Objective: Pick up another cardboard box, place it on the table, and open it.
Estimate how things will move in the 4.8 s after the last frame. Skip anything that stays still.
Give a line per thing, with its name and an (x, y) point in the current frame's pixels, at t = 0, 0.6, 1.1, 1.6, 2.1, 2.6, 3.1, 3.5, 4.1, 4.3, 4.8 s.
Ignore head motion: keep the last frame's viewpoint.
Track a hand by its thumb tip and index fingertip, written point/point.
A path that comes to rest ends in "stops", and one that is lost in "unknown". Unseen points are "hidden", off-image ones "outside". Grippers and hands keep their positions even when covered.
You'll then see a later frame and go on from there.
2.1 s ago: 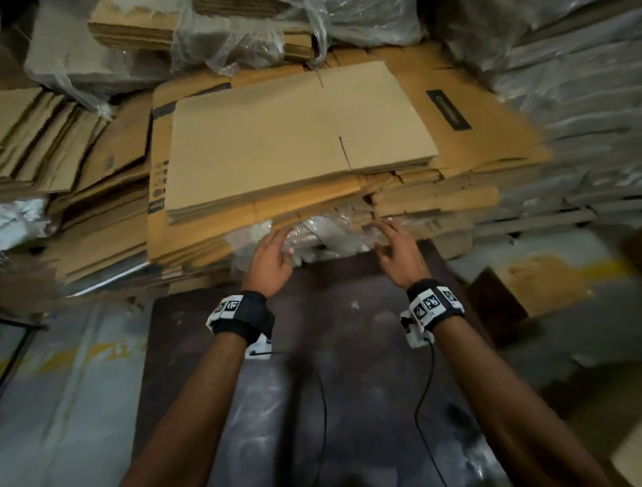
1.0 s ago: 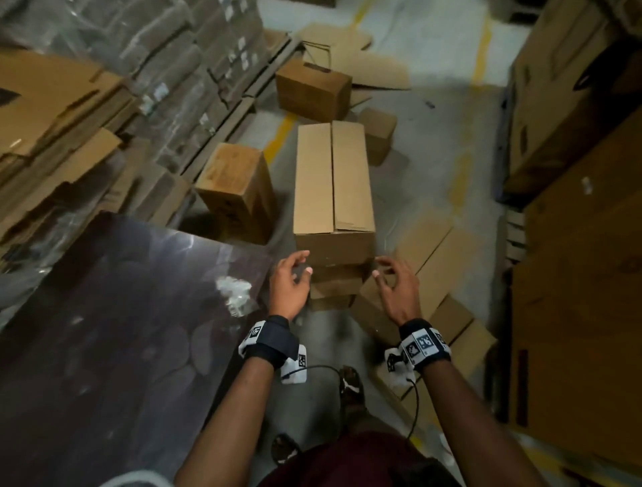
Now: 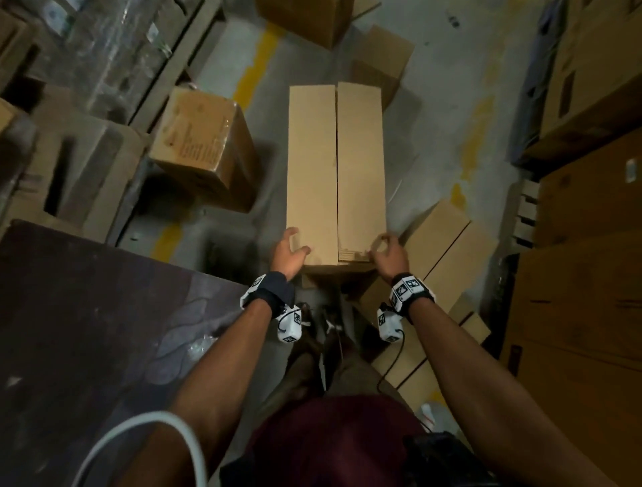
long plain cardboard box: (337, 181) (341, 183) (332, 148) (61, 197) outside outside outside outside outside outside outside
left hand: (309, 249)/(300, 234) (309, 190)/(299, 172) (304, 155)/(276, 124) outside outside outside outside outside outside outside outside
right hand: (369, 252)/(381, 239) (368, 185)/(379, 169) (359, 160)/(370, 123) (144, 193)/(113, 50) outside outside outside outside outside outside outside

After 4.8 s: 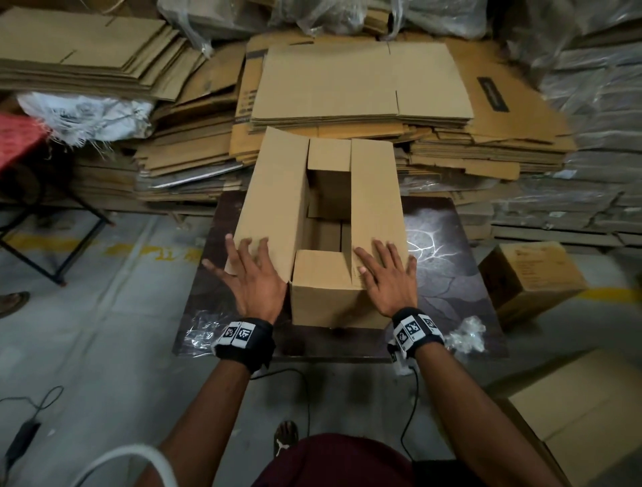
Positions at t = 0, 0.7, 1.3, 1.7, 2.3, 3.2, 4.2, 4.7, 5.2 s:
long plain cardboard box: (331, 229) (337, 228) (333, 223) (334, 224) (341, 224) (328, 221) (358, 212) stops
left hand: (266, 274)/(264, 243) (305, 269)/(290, 246) (299, 258)/(286, 236) (327, 265)/(321, 248) (326, 265)/(317, 249) (273, 271)/(250, 248) (319, 250)/(317, 242) (233, 222)/(214, 207) (274, 243)/(256, 238)
right hand: (362, 267)/(359, 247) (361, 266)/(359, 245) (352, 262)/(342, 242) (388, 245)/(383, 225) (430, 268)/(401, 236) (341, 303)/(361, 273) (331, 258)/(335, 254) stops

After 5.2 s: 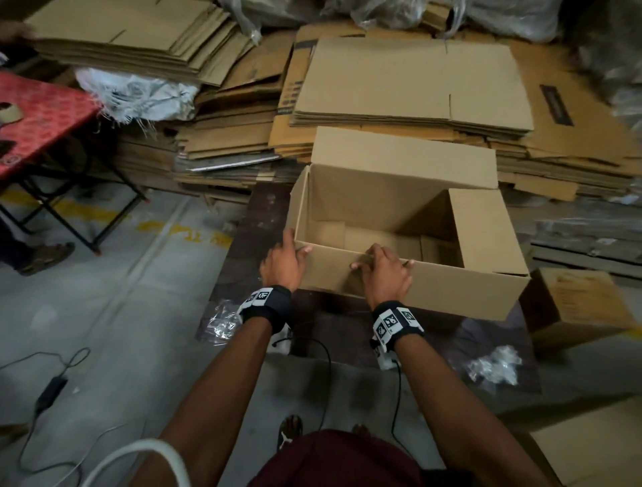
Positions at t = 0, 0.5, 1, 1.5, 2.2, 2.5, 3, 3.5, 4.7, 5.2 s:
long plain cardboard box: (401, 226) (394, 226) (389, 225) (391, 224) (405, 226) (415, 222) (410, 218) (404, 217) (383, 245) (381, 247)
left hand: (308, 244)/(290, 237) (386, 260)/(386, 245) (407, 271)/(397, 254) (406, 272)/(396, 255) (408, 293)/(399, 249) (378, 298)/(388, 272) (359, 276)/(362, 243) (332, 261)/(286, 247) (307, 233)/(273, 221) (312, 273)/(271, 249)
right hand: (363, 266)/(368, 259) (416, 243)/(415, 243) (476, 250)/(510, 236) (477, 260)/(531, 267) (415, 320)/(447, 261) (440, 315)/(429, 268) (435, 273)/(438, 247) (462, 282)/(505, 289) (454, 254)/(496, 249) (448, 294)/(489, 284)

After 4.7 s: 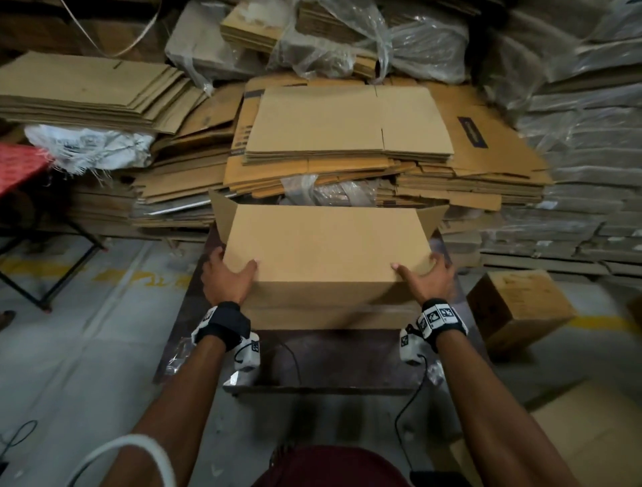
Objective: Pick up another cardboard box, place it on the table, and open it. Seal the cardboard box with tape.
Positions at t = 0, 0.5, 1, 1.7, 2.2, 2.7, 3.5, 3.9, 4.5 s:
long plain cardboard box: (329, 263) (329, 266) (340, 216) (336, 276) (344, 273) (366, 263) (368, 256) stops
strip of clear packing tape: hidden (330, 308) (336, 194) (339, 230) (343, 233) (370, 225) stops
left hand: (257, 260)/(225, 252) (265, 298)/(225, 280) (261, 201)/(220, 177) (269, 244)/(255, 231) (282, 263)/(256, 251) (294, 272)/(294, 262) (298, 258)/(298, 255) (299, 258)/(299, 269) (303, 268)/(300, 271)
right hand: (392, 264)/(430, 256) (393, 302)/(430, 288) (413, 209)/(424, 185) (386, 249)/(394, 230) (367, 261)/(383, 236) (359, 257)/(378, 237) (328, 271)/(327, 260) stops

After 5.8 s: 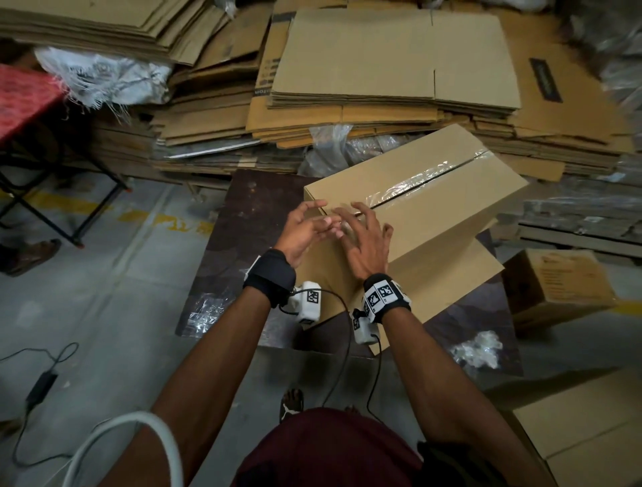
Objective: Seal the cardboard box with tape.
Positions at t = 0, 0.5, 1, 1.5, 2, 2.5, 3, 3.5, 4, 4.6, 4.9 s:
long plain cardboard box: (406, 226) (404, 231) (400, 231) (399, 246) (395, 256) (386, 254) (383, 256) (383, 255) (377, 254) (366, 256) (365, 254)
strip of clear packing tape: (401, 190) (409, 189) (415, 184) (418, 194) (422, 206) (427, 203) (436, 201) (436, 203) (432, 205) (429, 203) (439, 208)
left hand: (328, 223)/(326, 207) (335, 244)/(332, 205) (359, 280)/(337, 213) (332, 276)/(321, 214) (327, 270)/(319, 210) (320, 269)/(321, 210) (345, 237)/(334, 206) (351, 268)/(341, 214) (334, 264)/(333, 218) (360, 257)/(356, 201) (363, 254)/(352, 205)
right hand: (342, 231)/(340, 207) (361, 219)/(357, 220) (365, 217)/(367, 214) (376, 216)/(370, 211) (356, 223)/(356, 205) (369, 199)/(364, 205) (395, 181)/(391, 184) (381, 219)/(389, 217) (399, 219)/(393, 184) (393, 186)/(397, 184) (399, 211)/(399, 198)

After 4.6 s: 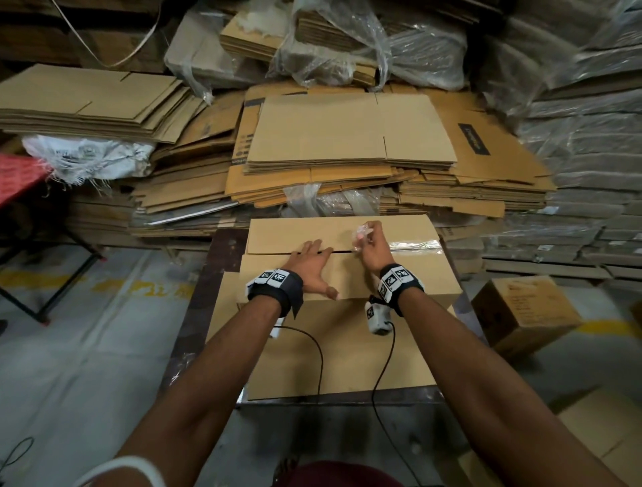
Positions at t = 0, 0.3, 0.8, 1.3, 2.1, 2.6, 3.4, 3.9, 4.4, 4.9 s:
long plain cardboard box: (343, 296) (342, 295) (337, 288) (316, 278) (324, 272) (334, 272) (327, 277) (329, 273) stops
strip of clear packing tape: (391, 243) (402, 247) (385, 248) (379, 227) (385, 234) (409, 225) (401, 237) (424, 257) (426, 259) (441, 288)
left hand: (337, 297)/(329, 247) (340, 294)/(326, 251) (337, 298)/(340, 254) (317, 284)/(320, 248) (387, 270)/(358, 231) (387, 272)/(355, 234) (424, 280)/(387, 245) (426, 285)/(389, 247) (426, 265)/(404, 238) (426, 272)/(408, 240)
right hand: (359, 232)/(363, 229) (368, 253)/(367, 241) (366, 261)/(360, 243) (367, 225)/(376, 221) (382, 238)/(381, 231) (410, 223)/(407, 221) (406, 239)/(396, 233) (426, 266)/(423, 254) (423, 261)/(424, 244) (435, 288)/(436, 294)

